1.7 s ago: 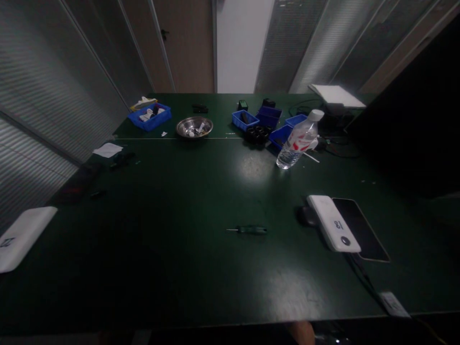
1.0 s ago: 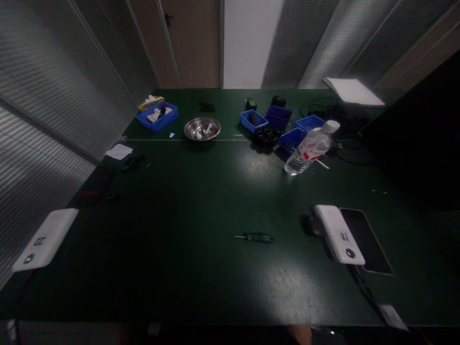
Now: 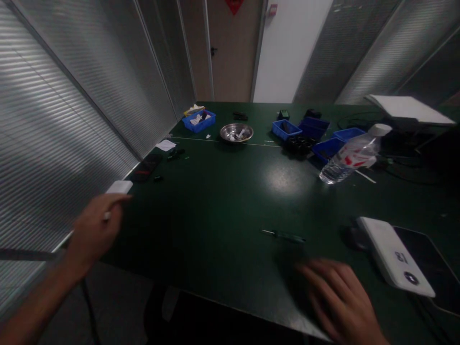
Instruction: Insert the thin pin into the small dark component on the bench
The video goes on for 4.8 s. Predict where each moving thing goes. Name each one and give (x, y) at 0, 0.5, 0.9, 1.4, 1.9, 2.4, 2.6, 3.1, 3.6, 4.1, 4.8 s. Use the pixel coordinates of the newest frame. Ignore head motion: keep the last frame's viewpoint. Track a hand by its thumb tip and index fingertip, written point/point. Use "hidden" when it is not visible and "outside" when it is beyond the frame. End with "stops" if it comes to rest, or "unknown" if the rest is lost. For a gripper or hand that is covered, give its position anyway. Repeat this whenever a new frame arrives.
small green-handled screwdriver: (285, 237) (270, 225) (262, 217) (264, 219) (265, 222) (264, 227) (264, 226) (263, 223) (262, 225) (272, 222) (269, 222)
small black component with green circuit board: (158, 178) (199, 193) (241, 208) (242, 211) (242, 212) stops

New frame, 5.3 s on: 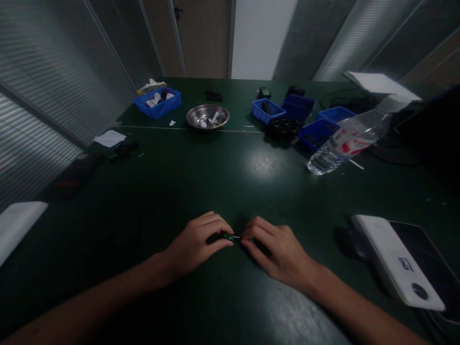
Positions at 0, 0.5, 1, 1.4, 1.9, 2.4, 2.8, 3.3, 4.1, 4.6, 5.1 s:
small green-handled screwdriver: (252, 241) (250, 244) (251, 244) (255, 241) (267, 217) (266, 220) stops
small black component with green circuit board: (221, 237) (224, 240) (221, 240) (222, 237) (225, 225) (225, 234) (224, 235) (228, 235) (139, 198) (98, 181) (94, 182)
left hand: (231, 243)/(233, 238) (229, 245)/(237, 240) (232, 247)/(238, 242) (229, 240)/(240, 235) (228, 226)/(238, 210) (229, 237)/(238, 230) (231, 241)/(234, 236) (231, 240)/(238, 237) (165, 196)/(173, 188) (113, 181)/(112, 171) (112, 178)/(107, 168)
right hand: (247, 243)/(244, 243) (245, 246)/(242, 247) (243, 244)/(241, 247) (246, 241)/(244, 243) (262, 213)/(262, 218) (260, 217)/(260, 221) stops

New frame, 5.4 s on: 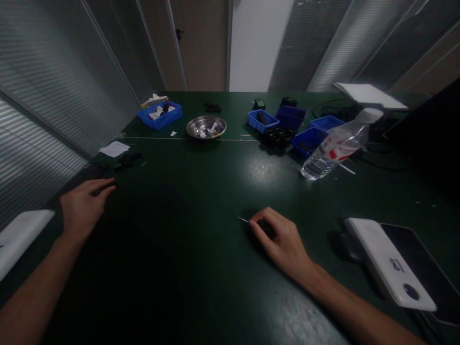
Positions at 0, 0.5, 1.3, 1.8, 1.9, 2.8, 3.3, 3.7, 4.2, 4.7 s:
small black component with green circuit board: (100, 192) (107, 194) (112, 187) (114, 187) (115, 187) (111, 187) (112, 190) (112, 189) (115, 187) (117, 188)
left hand: (114, 187)/(113, 182) (111, 188)/(115, 184) (103, 187)/(105, 181) unknown

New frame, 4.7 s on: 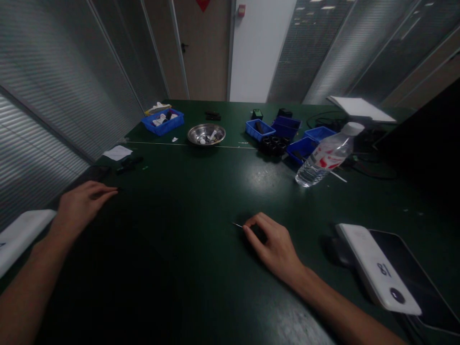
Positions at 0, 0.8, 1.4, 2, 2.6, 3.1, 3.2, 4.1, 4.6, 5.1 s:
small green-handled screwdriver: (253, 230) (252, 230) (253, 230) (249, 235) (247, 239) (246, 241) (246, 242) (244, 248) stops
small black component with green circuit board: (119, 190) (117, 190) (159, 202) (218, 229) (218, 232) (220, 236) (221, 237) (225, 241) stops
left hand: (114, 194)/(115, 192) (117, 192)/(114, 192) (166, 205)/(165, 201) (221, 233)/(224, 227) (224, 238)/(229, 233) (224, 242)/(231, 235) (224, 243)/(232, 236) (225, 247)/(236, 241) (227, 243)/(236, 237) (226, 246)/(237, 237)
right hand: (247, 228)/(246, 231) (247, 229)/(247, 232) (247, 231)/(247, 231) (244, 236)/(245, 235) (242, 240)/(241, 239) (241, 243)/(238, 241) (241, 244)/(238, 242) (239, 248)/(235, 247) stops

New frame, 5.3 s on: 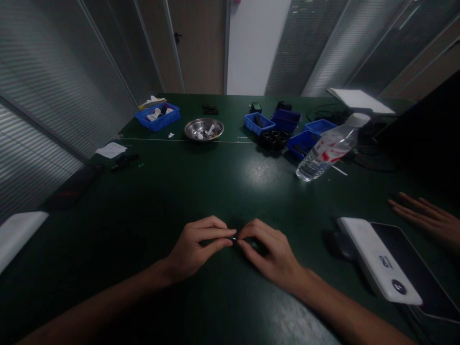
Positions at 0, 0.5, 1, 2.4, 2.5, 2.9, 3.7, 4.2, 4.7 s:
small green-handled screwdriver: (249, 242) (248, 241) (248, 234) (251, 230) (251, 229) stops
small black component with green circuit board: (224, 240) (220, 239) (221, 237) (224, 229) (225, 229) (212, 227) hidden hidden hidden
left hand: (230, 243)/(238, 233) (231, 244)/(238, 232) (228, 237)/(242, 224) (220, 231)/(232, 226) (221, 231)/(232, 229) (203, 231)/(215, 223) (128, 205)/(135, 194) (132, 203)/(136, 197) unknown
right hand: (242, 245)/(240, 245) (244, 242)/(236, 237) (247, 236)/(238, 231) (250, 230)/(241, 223) stops

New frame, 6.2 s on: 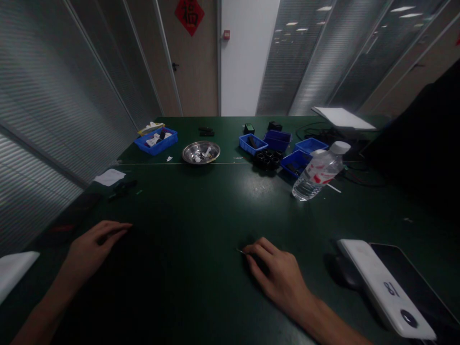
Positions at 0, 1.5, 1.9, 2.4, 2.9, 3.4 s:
small black component with green circuit board: hidden hidden hidden hidden (141, 237) (223, 255)
right hand: (252, 258)/(244, 255) (252, 259)/(244, 256) (251, 258)/(244, 255) (252, 259)/(244, 256) (251, 262)/(243, 257) (249, 268)/(244, 266)

